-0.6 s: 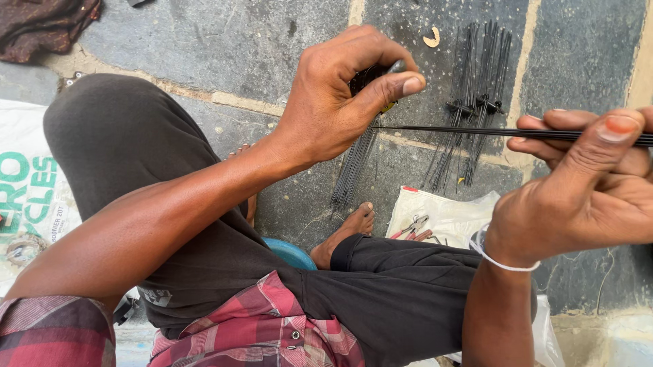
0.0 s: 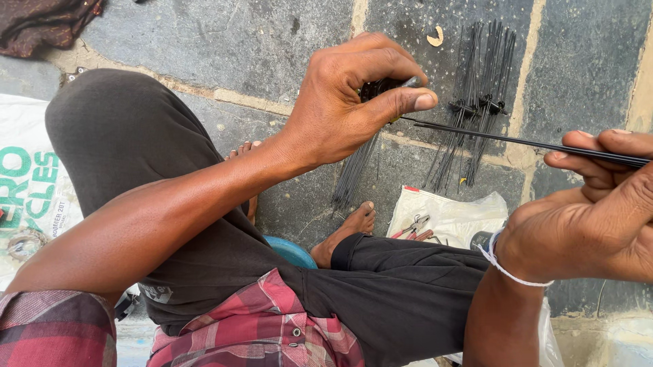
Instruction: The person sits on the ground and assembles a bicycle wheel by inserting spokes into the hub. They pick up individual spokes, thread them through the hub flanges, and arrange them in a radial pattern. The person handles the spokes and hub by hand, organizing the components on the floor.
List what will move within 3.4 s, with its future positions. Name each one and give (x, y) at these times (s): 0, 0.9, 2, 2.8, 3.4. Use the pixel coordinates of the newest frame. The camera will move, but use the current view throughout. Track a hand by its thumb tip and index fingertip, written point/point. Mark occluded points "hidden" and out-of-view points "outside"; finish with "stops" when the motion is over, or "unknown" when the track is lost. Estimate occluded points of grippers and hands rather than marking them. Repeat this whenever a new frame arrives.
black bicycle wheel hub: (390, 92) (396, 92) (395, 91) (395, 91) (391, 73)
small bunch of black spokes: (536, 144) (535, 124) (509, 124) (512, 126) hidden
left hand: (429, 99)/(420, 88) (422, 90)/(422, 77) (424, 91)/(424, 77) (419, 85)/(422, 73) (415, 61)/(416, 50)
right hand: (650, 169)/(609, 139) (588, 116)/(564, 101) (517, 102)/(536, 112) (528, 108)/(540, 113) (492, 78)/(487, 78)

